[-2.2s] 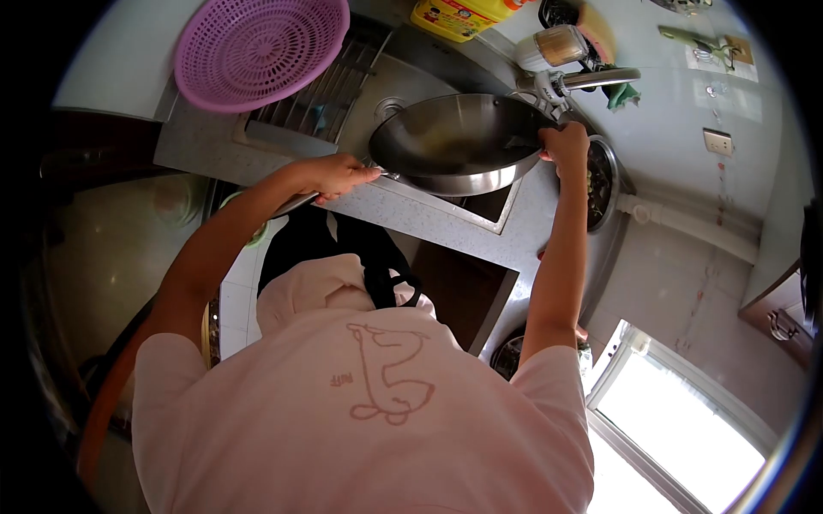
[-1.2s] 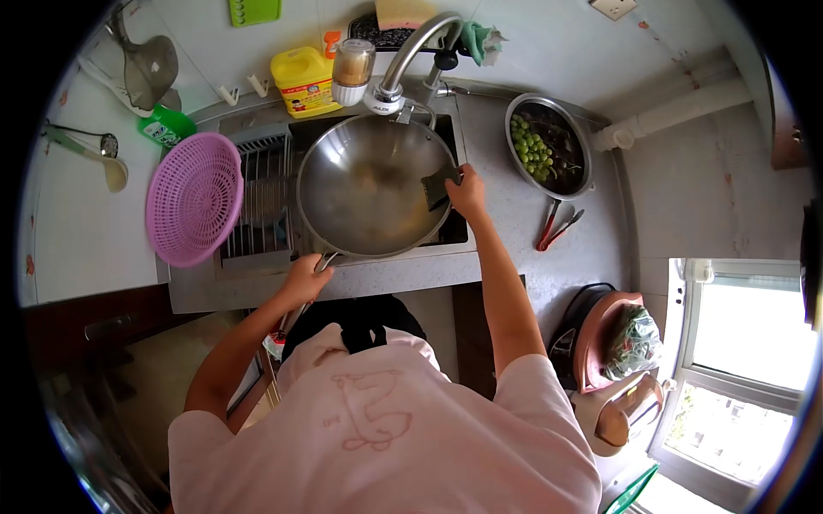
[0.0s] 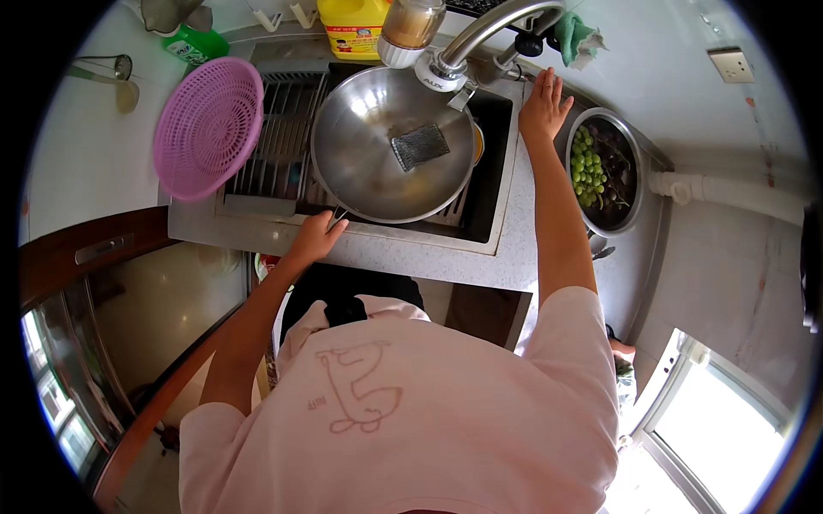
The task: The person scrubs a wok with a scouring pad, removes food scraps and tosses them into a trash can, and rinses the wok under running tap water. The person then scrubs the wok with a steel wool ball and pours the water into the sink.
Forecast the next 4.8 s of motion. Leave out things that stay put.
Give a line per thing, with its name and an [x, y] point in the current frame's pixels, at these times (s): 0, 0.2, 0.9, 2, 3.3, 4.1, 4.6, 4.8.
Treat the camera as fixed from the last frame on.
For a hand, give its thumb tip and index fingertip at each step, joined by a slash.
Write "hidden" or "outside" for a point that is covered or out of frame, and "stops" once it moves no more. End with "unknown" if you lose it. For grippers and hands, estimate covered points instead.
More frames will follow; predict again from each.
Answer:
dark flat scouring pad: [419, 146] [419, 146] [419, 146] [419, 146] [419, 146] [419, 146] [405, 151] [391, 147]
steel wool ball: [469, 5] [469, 5] [469, 5] [469, 5] [469, 5] outside [325, 156] [331, 170]
left hand: [346, 223]/[328, 228] [350, 221]/[332, 226] [371, 168]/[368, 168] [374, 146]/[378, 143] outside outside [306, 162]/[299, 159] [311, 176]/[303, 173]
right hand: [538, 98]/[545, 70] [532, 94]/[543, 70] [402, 133]/[398, 124] [528, 103]/[541, 100] outside outside [407, 163]/[421, 141] [389, 171]/[396, 142]

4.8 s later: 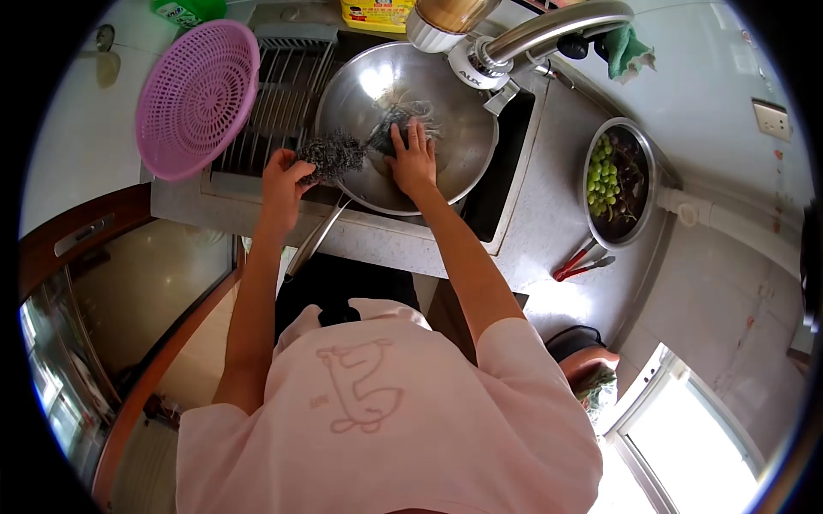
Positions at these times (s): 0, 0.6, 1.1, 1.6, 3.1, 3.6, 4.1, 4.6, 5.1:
dark flat scouring pad: [399, 130] [418, 130] [420, 127] hidden hidden hidden hidden hidden hidden
steel wool ball: [332, 155] [335, 157] [348, 152] [355, 156] [363, 88] [345, 104] [354, 144] [339, 137] [453, 104]
left hand: [309, 162]/[300, 158] [312, 166]/[305, 162] [323, 161]/[314, 156] [325, 164]/[318, 156] [339, 200]/[329, 198] [340, 195]/[340, 182] [339, 196]/[337, 182] [340, 195]/[344, 175] [341, 196]/[341, 182]
right hand: [393, 155]/[405, 124] [425, 120]/[417, 120] [435, 112]/[422, 122] [499, 47]/[476, 38] [368, 102]/[375, 92] [338, 114]/[353, 109] [357, 153]/[369, 149] [328, 136]/[339, 133] [444, 113]/[455, 107]

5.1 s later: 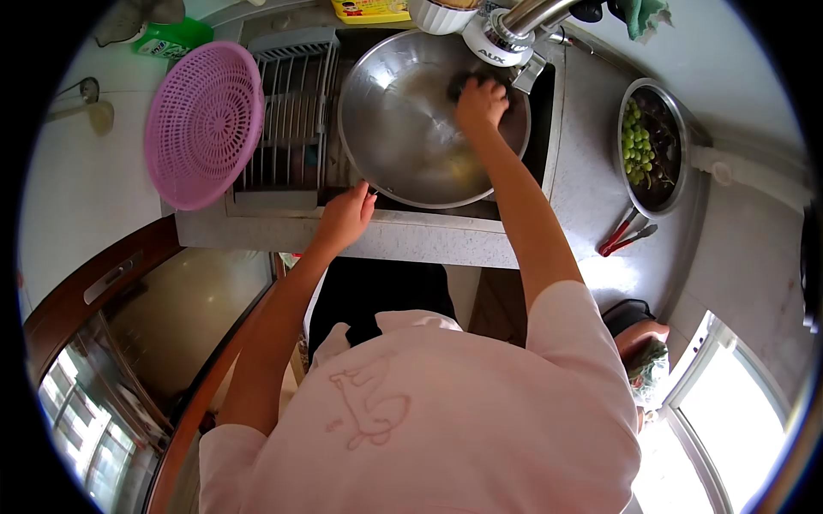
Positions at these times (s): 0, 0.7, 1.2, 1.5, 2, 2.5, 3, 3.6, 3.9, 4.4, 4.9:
steel wok: [433, 120] [438, 122] [458, 154] [504, 196] [550, 252] [553, 256] [554, 254] [557, 252] [552, 243] [557, 254] [555, 252]
steel wool ball: [473, 86] [507, 166] [507, 166] [507, 166] [507, 166] [513, 248] [545, 285] [523, 254] [571, 253] [527, 236] [508, 255]
left hand: [373, 198]/[370, 184] [370, 192]/[369, 188] [367, 225]/[362, 228] [395, 247]/[388, 241] [463, 266]/[454, 259] [479, 265]/[462, 257] [476, 251]/[455, 258] [475, 255]/[451, 261] [472, 244]/[450, 239] [475, 263]/[455, 263] [472, 268]/[457, 261]
right hand: [464, 96]/[474, 89] [500, 138]/[524, 118] [535, 186]/[541, 185] [558, 256]/[565, 257] [574, 321]/[588, 317] [490, 246]/[507, 226] [509, 260]/[521, 262] [486, 241]/[504, 218] [535, 226]/[553, 205] [492, 228]/[508, 200] [484, 242]/[492, 215]

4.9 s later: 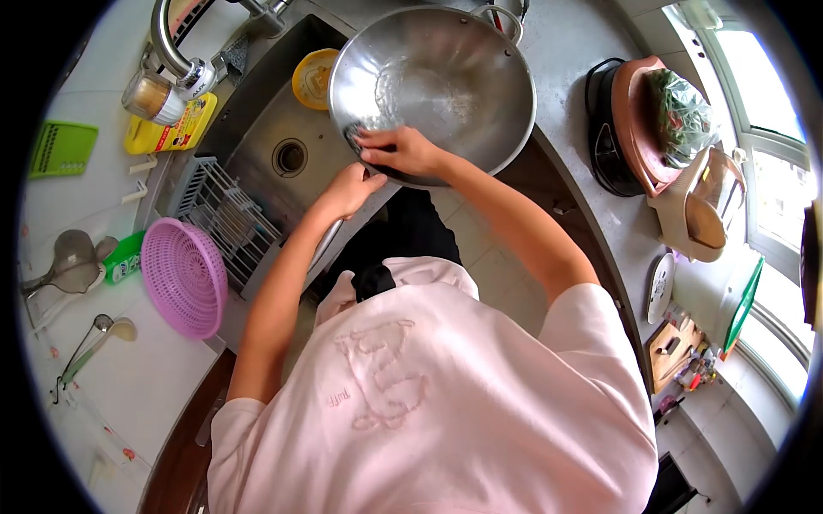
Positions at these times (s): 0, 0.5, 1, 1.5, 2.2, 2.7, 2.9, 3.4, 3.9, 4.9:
steel wool ball: [363, 139] [355, 69] [361, 147] [339, 83] [359, 98] [375, 158] [386, 165] [444, 26] [367, 122] [480, 50]
left hand: [385, 176]/[376, 184] [388, 184]/[382, 181] [371, 184]/[374, 185] [374, 183]/[373, 188] [377, 180]/[373, 186] [377, 177]/[374, 185] [375, 178]/[372, 185] [369, 171]/[366, 178] [375, 172]/[368, 179] [368, 151]/[358, 181]
right hand: [366, 151]/[355, 131] [332, 85]/[356, 53] [369, 154]/[356, 143] [326, 110]/[323, 79] [342, 116]/[356, 86] [376, 162]/[370, 145] [390, 172]/[388, 163] [474, 50]/[445, 41] [362, 146]/[358, 123] [493, 87]/[473, 67]

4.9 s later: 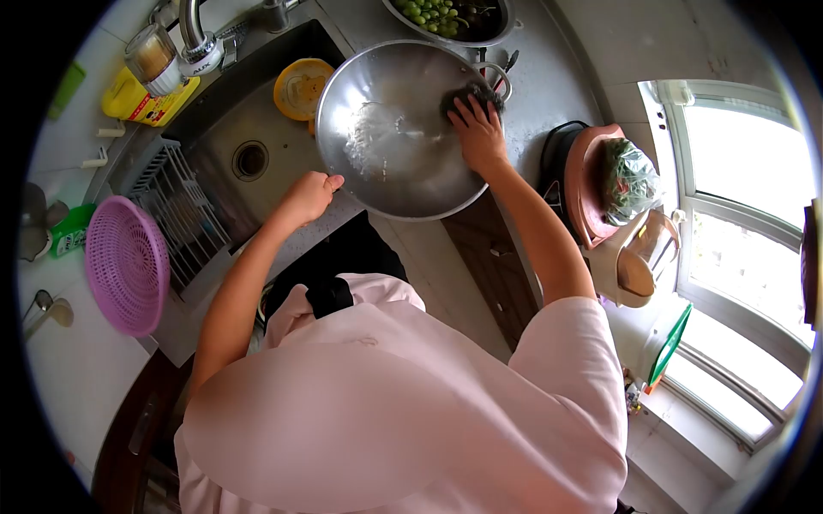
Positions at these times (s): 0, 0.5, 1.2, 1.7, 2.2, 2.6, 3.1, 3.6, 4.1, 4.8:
steel wool ball: [471, 104] [436, 63] [380, 64] [406, 97] [433, 179] [416, 94] [434, 122] [368, 148] [373, 119] [378, 117]
right hand: [464, 134]/[451, 112] [437, 94]/[423, 85] [352, 78]/[385, 43] [375, 92]/[403, 73] [422, 192]/[423, 189] [399, 107]/[405, 107] [420, 135]/[429, 110] [372, 169]/[361, 138] [361, 143]/[360, 105] [364, 143]/[362, 110]

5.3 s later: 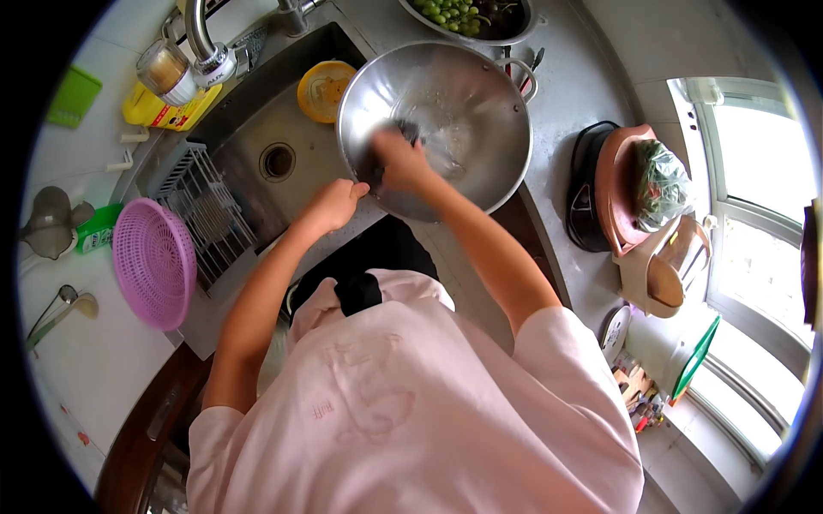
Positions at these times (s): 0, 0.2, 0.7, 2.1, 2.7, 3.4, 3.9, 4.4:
steel wool ball: [396, 139] [385, 133] [389, 119] [468, 169] [488, 142] [471, 147] [486, 130] [445, 158]
right hand: [389, 175]/[377, 136] [379, 157]/[369, 121] [376, 151]/[373, 112] [472, 191]/[452, 187] [474, 169]/[469, 157] [459, 177]/[451, 163] [473, 166]/[468, 157] [448, 192]/[433, 189]

